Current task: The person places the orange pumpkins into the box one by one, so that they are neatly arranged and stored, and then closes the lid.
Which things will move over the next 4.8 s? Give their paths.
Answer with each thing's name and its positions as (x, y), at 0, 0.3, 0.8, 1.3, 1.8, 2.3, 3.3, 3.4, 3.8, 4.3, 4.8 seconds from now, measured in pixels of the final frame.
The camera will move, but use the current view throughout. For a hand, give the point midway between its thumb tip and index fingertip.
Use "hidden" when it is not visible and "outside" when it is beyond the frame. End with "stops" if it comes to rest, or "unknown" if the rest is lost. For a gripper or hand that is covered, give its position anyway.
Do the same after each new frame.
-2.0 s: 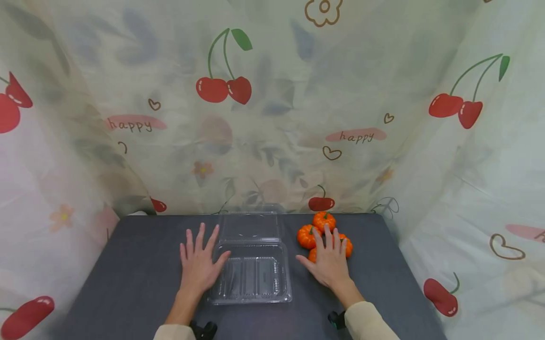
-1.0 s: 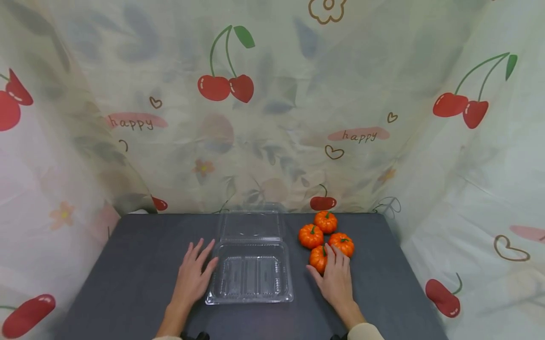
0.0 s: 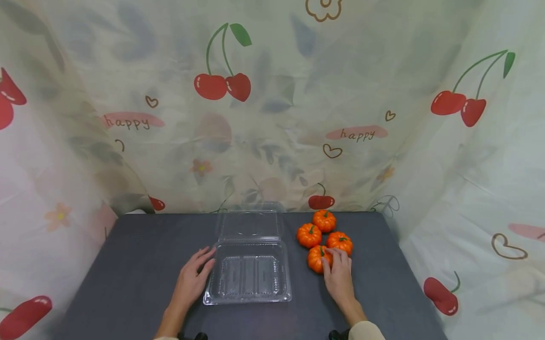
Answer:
small orange pumpkin: (319, 259) (319, 260) (314, 260) (314, 260) (313, 247) (309, 233) (288, 238) (287, 238) (279, 243) (273, 249) (271, 253)
right hand: (322, 250) (322, 251) (315, 249) (317, 244) (317, 235) (311, 224) (289, 235) (287, 236) (281, 240) (275, 246) (271, 250)

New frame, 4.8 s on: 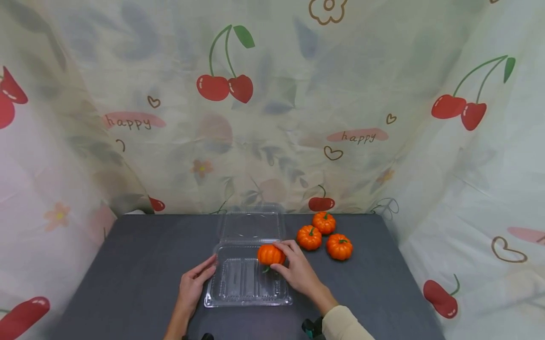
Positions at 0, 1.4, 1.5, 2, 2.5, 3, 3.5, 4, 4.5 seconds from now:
small orange pumpkin: (271, 255) (264, 266) (264, 266) (268, 267) stops
right hand: (272, 252) (267, 261) (267, 261) (270, 254) (276, 248) (289, 239) (296, 235) (300, 231) (303, 231)

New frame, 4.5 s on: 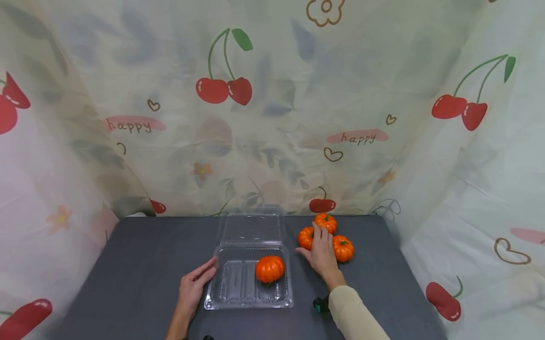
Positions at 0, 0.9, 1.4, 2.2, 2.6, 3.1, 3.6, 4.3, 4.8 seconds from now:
small orange pumpkin: (308, 238) (305, 244) (306, 243) (304, 237) (299, 237) (293, 243) (284, 257) (271, 275) (269, 284)
right hand: (304, 233) (303, 237) (303, 238) (298, 230) (294, 231) (289, 236) (279, 252) (268, 267) (265, 275)

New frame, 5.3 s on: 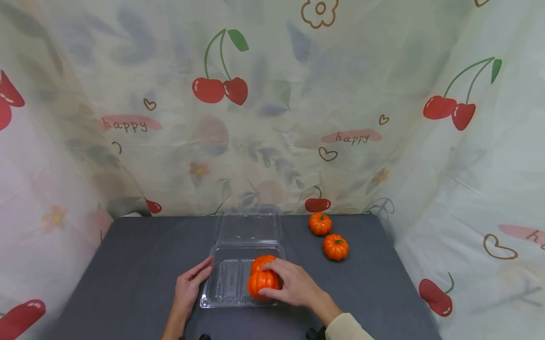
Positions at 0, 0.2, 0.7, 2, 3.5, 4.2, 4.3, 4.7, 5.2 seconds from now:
right hand: (261, 277) (261, 278) (262, 280) (265, 284) (284, 247) (307, 237) (311, 236) (323, 234) (336, 236)

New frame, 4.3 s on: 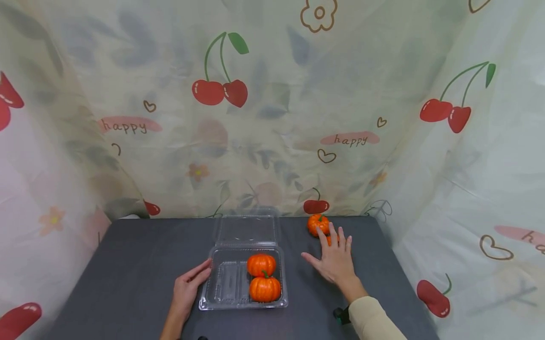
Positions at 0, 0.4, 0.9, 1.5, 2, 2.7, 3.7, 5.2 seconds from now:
small orange pumpkin: (332, 244) (332, 244) (332, 244) (333, 247) (330, 247) (321, 248) (308, 241) (277, 235)
right hand: (309, 238) (322, 236) (335, 237) (337, 240) (329, 240) (318, 237) (307, 231) (278, 229)

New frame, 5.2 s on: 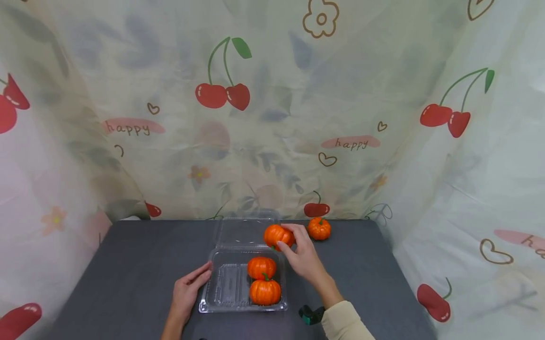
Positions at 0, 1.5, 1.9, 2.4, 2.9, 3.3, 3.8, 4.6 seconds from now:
small orange pumpkin: (278, 237) (241, 256) (235, 259) (231, 261) (229, 264) (230, 270) (231, 270) (230, 275)
right hand: (279, 232) (244, 251) (238, 252) (233, 254) (230, 258) (230, 260) stops

